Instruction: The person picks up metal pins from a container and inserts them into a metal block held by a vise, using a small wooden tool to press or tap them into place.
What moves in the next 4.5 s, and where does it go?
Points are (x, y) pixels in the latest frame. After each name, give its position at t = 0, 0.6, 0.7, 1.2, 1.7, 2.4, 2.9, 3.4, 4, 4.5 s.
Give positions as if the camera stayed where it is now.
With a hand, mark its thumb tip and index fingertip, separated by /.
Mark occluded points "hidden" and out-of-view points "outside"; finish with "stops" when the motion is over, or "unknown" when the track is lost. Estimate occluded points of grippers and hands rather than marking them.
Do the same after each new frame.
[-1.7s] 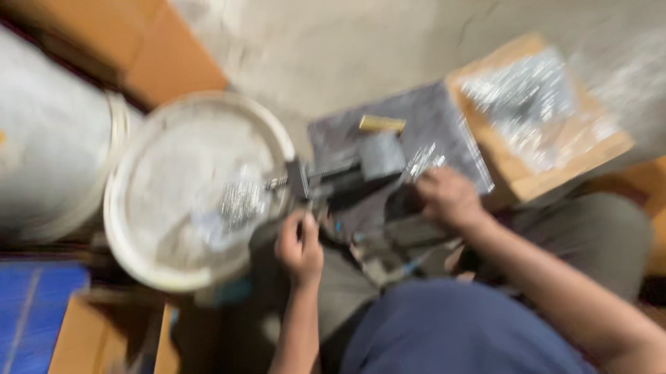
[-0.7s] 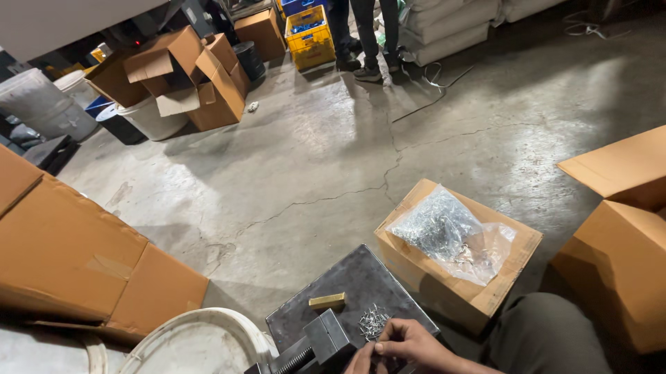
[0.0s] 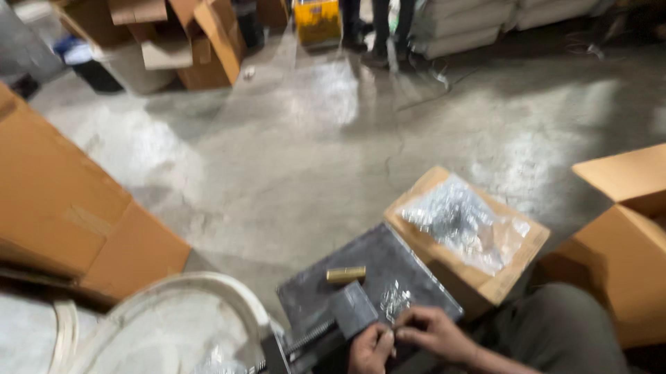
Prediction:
small silver metal pin: (394, 329) (360, 284) (359, 285) (354, 292) stops
small silver metal pin: hidden hidden hidden hidden hidden hidden (412, 328) (370, 289) (363, 280) hidden
left hand: (395, 325)/(399, 331) (417, 338)/(417, 323) (417, 338)/(417, 324) (417, 339)/(416, 324) (410, 339)/(409, 333) (413, 336)/(409, 325) (407, 333)/(409, 334) (423, 344)/(421, 330) (419, 339)/(417, 325) (414, 338)/(412, 327)
right hand: (391, 330)/(389, 324) (370, 285)/(370, 279) (369, 286)/(368, 278) (367, 292)/(363, 284) (420, 291)/(419, 282) (409, 285)/(412, 279) (422, 325)/(422, 330) (380, 294)/(380, 287) (373, 280)/(370, 273) (418, 284)/(416, 277)

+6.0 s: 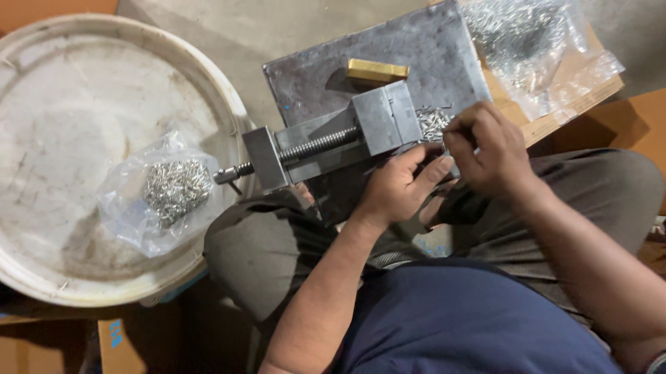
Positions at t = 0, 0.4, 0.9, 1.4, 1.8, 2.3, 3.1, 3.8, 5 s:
small silver metal pin: hidden (435, 154) (438, 160) (435, 158) (394, 94) stops
small silver metal pin: hidden hidden hidden hidden hidden hidden (427, 149) (397, 95) (381, 110)
left hand: (445, 162)/(448, 153) (438, 162)/(438, 167) (442, 170)/(431, 173) (443, 170)/(443, 174) (441, 167)/(439, 173) (442, 166)/(440, 171) (442, 164)/(428, 168) (445, 161)/(441, 155) (434, 165)/(428, 154)
right hand: (450, 134)/(456, 128) (446, 151)/(444, 148) (447, 159)/(446, 153) (451, 148)/(445, 147) (413, 91)/(417, 84) (401, 91)/(405, 83) (443, 157)/(442, 147) (407, 88)/(402, 79) (454, 134)/(460, 127)

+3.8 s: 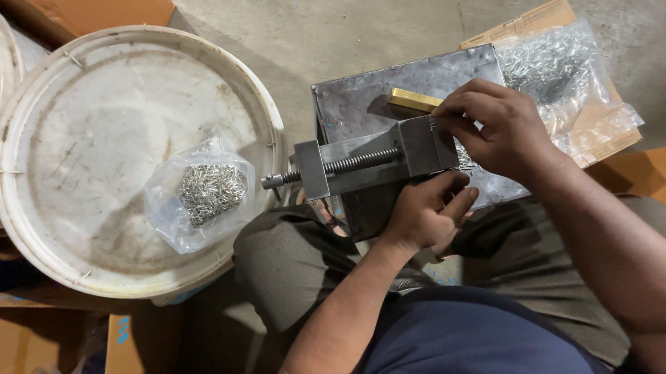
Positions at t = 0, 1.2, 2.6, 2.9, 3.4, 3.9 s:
small silver metal pin: (434, 127) (418, 139) hidden hidden hidden hidden
left hand: (476, 193)/(471, 187) (464, 195)/(458, 184) (444, 200)/(448, 212) (452, 199)/(453, 214) (454, 198)/(457, 213) (456, 196)/(463, 210)
right hand: (446, 122)/(442, 112) (481, 168)/(487, 162) (442, 142)/(440, 114) (426, 133)/(423, 115) (419, 122)/(422, 116) (448, 108)/(459, 103)

